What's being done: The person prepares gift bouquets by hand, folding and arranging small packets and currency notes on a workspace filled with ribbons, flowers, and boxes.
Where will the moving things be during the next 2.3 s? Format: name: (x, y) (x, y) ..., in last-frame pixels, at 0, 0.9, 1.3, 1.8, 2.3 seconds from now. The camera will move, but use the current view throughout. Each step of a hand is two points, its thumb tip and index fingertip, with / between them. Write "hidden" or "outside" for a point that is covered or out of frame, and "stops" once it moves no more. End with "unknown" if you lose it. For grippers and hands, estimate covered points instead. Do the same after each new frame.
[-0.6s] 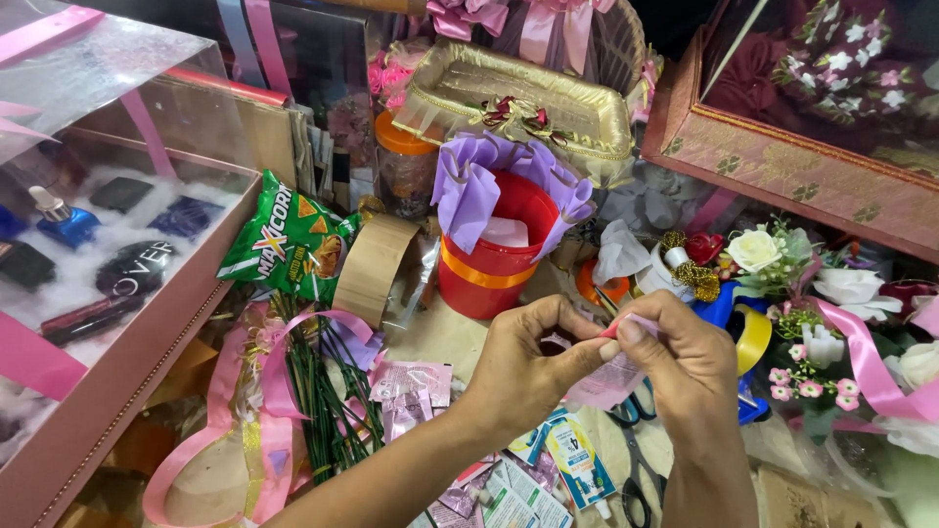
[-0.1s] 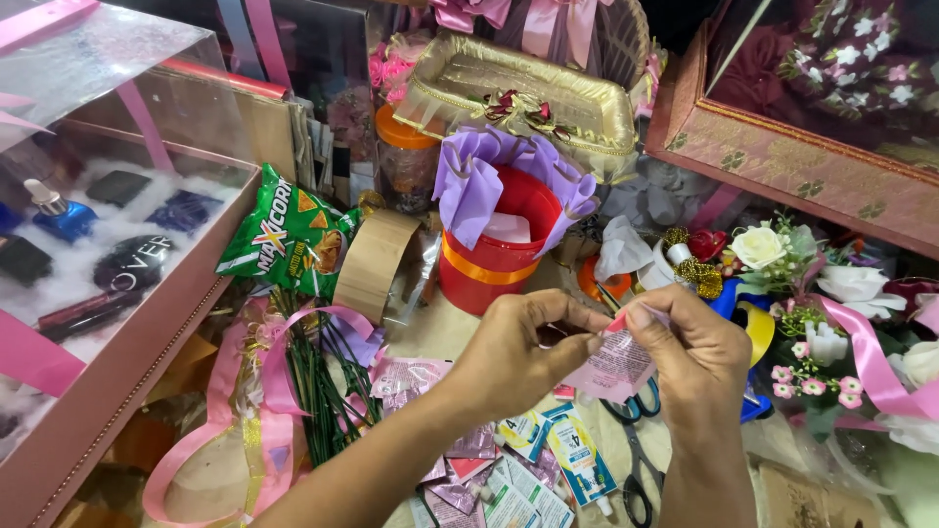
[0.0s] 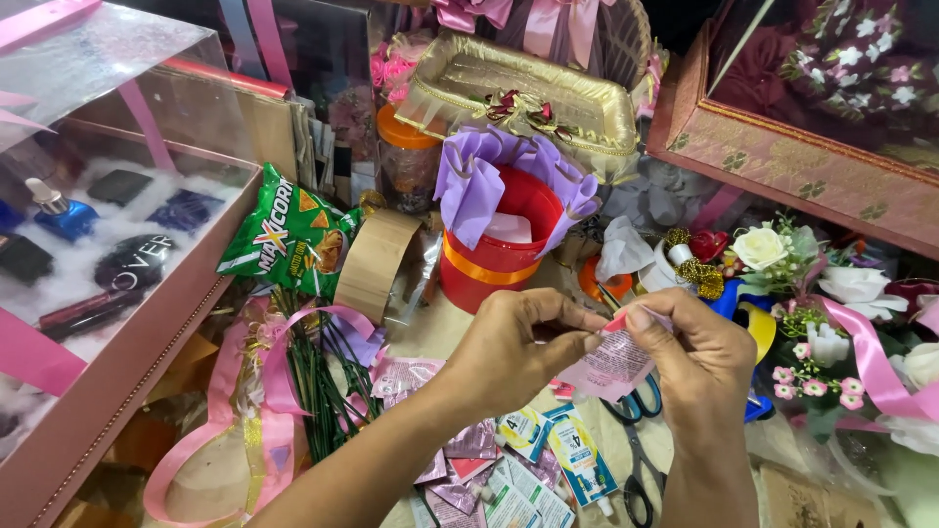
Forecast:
small pink sachet with printed text: (615, 359) (583, 322) (581, 343) (581, 331) (577, 347)
left hand: (604, 340)/(608, 335) (585, 296)/(583, 291) (589, 304)/(593, 302) (584, 292)/(580, 302) (580, 293)/(578, 308)
right hand: (633, 313)/(622, 324) (642, 299)/(618, 272) (611, 306)/(600, 312) (607, 310)/(603, 292) (608, 315)/(598, 303)

